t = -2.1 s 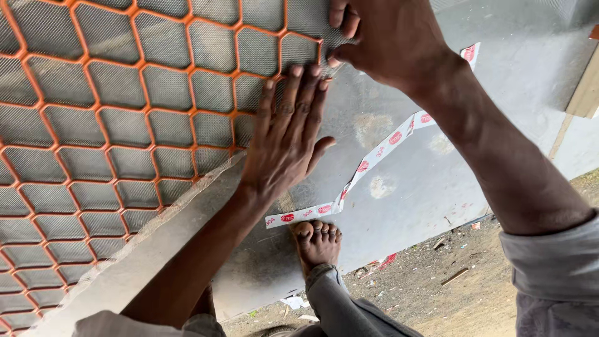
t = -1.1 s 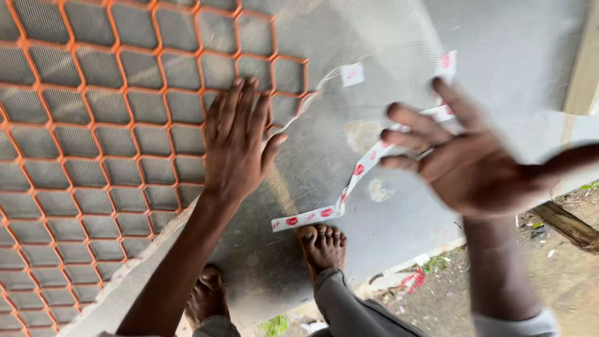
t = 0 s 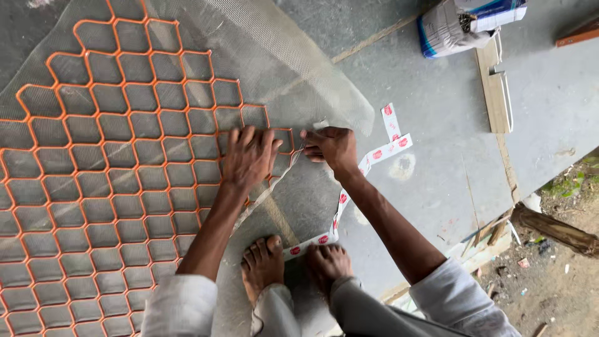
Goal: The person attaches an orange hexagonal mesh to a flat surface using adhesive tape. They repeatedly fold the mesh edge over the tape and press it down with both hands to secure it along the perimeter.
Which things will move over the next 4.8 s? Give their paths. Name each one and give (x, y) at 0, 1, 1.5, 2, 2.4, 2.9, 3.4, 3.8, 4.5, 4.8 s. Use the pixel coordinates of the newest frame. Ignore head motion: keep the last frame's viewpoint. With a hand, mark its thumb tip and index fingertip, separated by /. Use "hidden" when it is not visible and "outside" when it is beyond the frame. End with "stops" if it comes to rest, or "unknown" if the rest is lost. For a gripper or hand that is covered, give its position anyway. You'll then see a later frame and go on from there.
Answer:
orange hexagonal mesh grille: (103, 187) (103, 176) (111, 165) (108, 172) (100, 147) (122, 176) (127, 185) (133, 181) (130, 192) (137, 184)
fine grey wire screen sheet: (154, 159) (158, 152) (164, 145) (164, 155) (215, 163) (174, 180) (174, 169) (182, 167) (178, 173) (182, 168)
left hand: (280, 140)/(268, 137) (304, 113)/(293, 113) (299, 113)/(297, 110) (299, 119)/(289, 119) (295, 110)/(284, 105) (293, 110)/(285, 98) (303, 138)/(306, 124) (317, 143)/(304, 144) (310, 138)/(296, 142) (307, 139)/(302, 135)
right hand: (304, 131)/(310, 140) (304, 140)/(308, 142) (307, 144)/(307, 140) (301, 144)/(298, 150) (319, 181)/(322, 172) (324, 171)/(320, 176) (313, 174)/(314, 172) (310, 168)/(307, 174) (308, 169)/(305, 174) (312, 169)/(308, 169)

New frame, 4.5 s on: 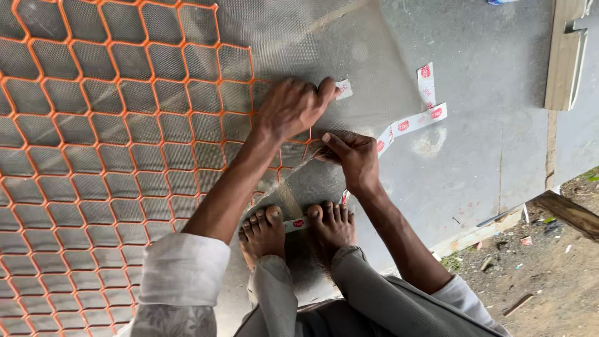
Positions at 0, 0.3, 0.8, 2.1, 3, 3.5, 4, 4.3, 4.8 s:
orange hexagonal mesh grille: (103, 154) (110, 148) (116, 158) (128, 154) (108, 155) (105, 160) (112, 175) (118, 180) (117, 182)
fine grey wire screen sheet: (164, 131) (169, 125) (172, 135) (180, 134) (163, 132) (165, 137) (165, 153) stops
left hand: (335, 93)/(316, 95) (333, 97)/(326, 89) (337, 99)/(317, 100) (333, 96)/(316, 97) (329, 90)/(313, 93) (326, 85)/(311, 90) (298, 146)/(278, 128) (293, 150)/(279, 141) (290, 132)/(275, 133)
right hand: (329, 136)/(323, 139) (334, 138)/(328, 136) (331, 138)/(329, 147) (325, 146)/(324, 138) (314, 130)/(323, 132) (326, 171)/(331, 166) (315, 143)/(315, 138) (315, 145)/(310, 142) (316, 148)/(314, 144)

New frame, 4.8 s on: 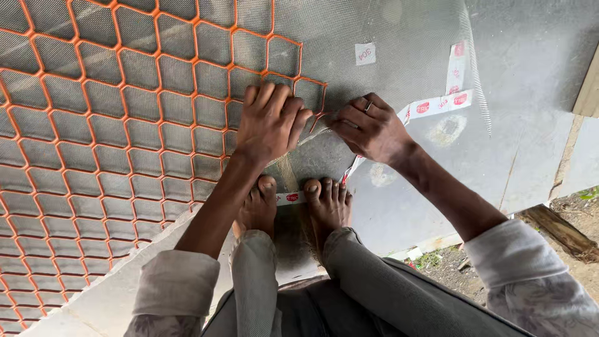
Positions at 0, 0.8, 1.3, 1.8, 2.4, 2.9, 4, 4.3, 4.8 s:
orange hexagonal mesh grille: (112, 131) (65, 171) (110, 174) (118, 153) (110, 184) (102, 179) (93, 190) (107, 193) (110, 191)
fine grey wire screen sheet: (173, 112) (124, 155) (152, 158) (150, 147) (155, 168) (150, 159) (138, 167) (146, 172) (143, 175)
left hand: (310, 109)/(293, 108) (187, 217)/(184, 216) (178, 254)/(167, 249) (187, 248)/(150, 238) (168, 245)/(161, 244) (166, 241)/(167, 234) (171, 237)/(158, 245) (183, 243)/(168, 247) (204, 256)/(185, 247)
right hand: (335, 130)/(334, 125) (233, 193)/(204, 170) (246, 202)/(211, 181) (240, 186)/(202, 160) (232, 203)/(198, 176) (228, 211)/(195, 183) (219, 217)/(186, 189) (218, 212)/(182, 187) (216, 206)/(177, 180)

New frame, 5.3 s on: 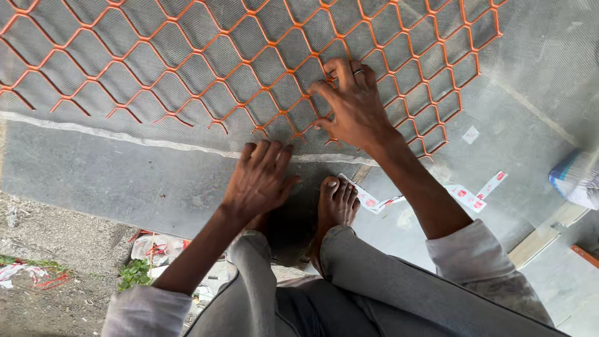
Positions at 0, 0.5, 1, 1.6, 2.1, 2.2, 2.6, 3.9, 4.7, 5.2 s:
orange hexagonal mesh grille: (225, 56) (223, 64) (218, 64) (223, 60) (238, 56) (244, 61) (272, 102) (268, 69) (262, 74) (256, 76)
fine grey wire screen sheet: (267, 75) (264, 83) (257, 75) (263, 71) (274, 67) (279, 69) (311, 109) (298, 83) (291, 88) (289, 89)
left hand: (298, 180)/(287, 147) (331, 176)/(307, 159) (323, 146)/(302, 139) (326, 141)/(293, 145) (314, 148)/(287, 147) (320, 147)/(296, 143) (407, 76)/(389, 56) (387, 181)/(415, 145) (382, 170)/(418, 135) (385, 143)/(404, 123)
right hand: (316, 126)/(316, 91) (312, 131)/(308, 98) (314, 127)/(306, 100) (356, 162)/(364, 156) (358, 159)/(368, 149) (375, 168)/(385, 153) (415, 173)/(420, 166) (392, 163)/(418, 150) (398, 161)/(413, 150) (382, 171)/(418, 148)

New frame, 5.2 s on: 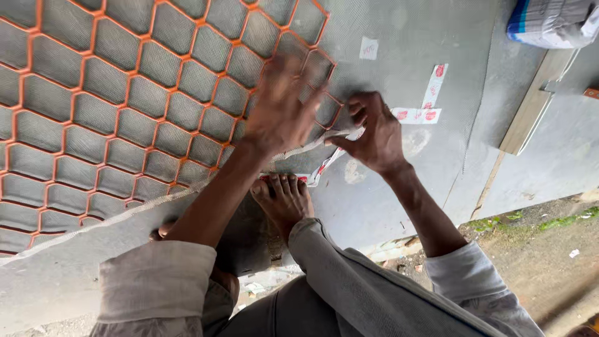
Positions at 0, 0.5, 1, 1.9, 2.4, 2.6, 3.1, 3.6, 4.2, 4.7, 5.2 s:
orange hexagonal mesh grille: (131, 103) (126, 97) (122, 94) (65, 73) (58, 79) (57, 86) (84, 84) (90, 78) (64, 76) (147, 84) (141, 103)
fine grey wire screen sheet: (187, 94) (184, 86) (181, 87) (136, 60) (129, 66) (128, 71) (149, 72) (155, 68) (134, 63) (180, 84) (177, 101)
left hand: (316, 110)/(326, 79) (302, 112)/(315, 83) (306, 107)/(324, 71) (297, 88)/(310, 54) (305, 94)/(315, 52) (304, 94)/(313, 52) (304, 86)/(308, 48) (303, 81)/(304, 51) (304, 64)/(297, 45) unknown
right hand: (324, 141)/(350, 102) (323, 128)/(349, 83) (312, 148)/(336, 95) (321, 140)/(315, 123) (305, 135)/(317, 132) (306, 136)/(317, 129) (315, 144)/(322, 137) (312, 136)/(323, 120) (315, 134)/(319, 116) (263, 163)/(262, 145) (275, 157)/(284, 146)

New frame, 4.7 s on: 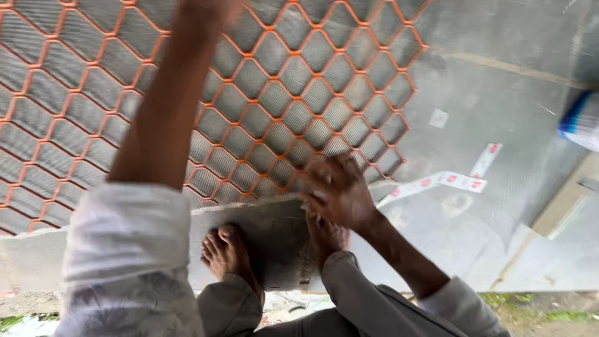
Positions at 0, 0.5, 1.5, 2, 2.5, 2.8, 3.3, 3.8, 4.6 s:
orange hexagonal mesh grille: (215, 103) (204, 118) (188, 177) (190, 183) (189, 190) (196, 191) (190, 195) (186, 186) (153, 195)
fine grey wire screen sheet: (243, 108) (233, 120) (216, 183) (217, 190) (210, 198) (217, 199) (211, 203) (212, 194) (188, 191)
right hand: (302, 193)/(306, 176) (312, 187)/(323, 178) (244, 282)/(236, 268) (218, 269)/(215, 260) (215, 266)/(216, 261) (217, 262)/(218, 257) (219, 261)/(221, 256) (218, 260)/(222, 257) (205, 264)/(212, 259)

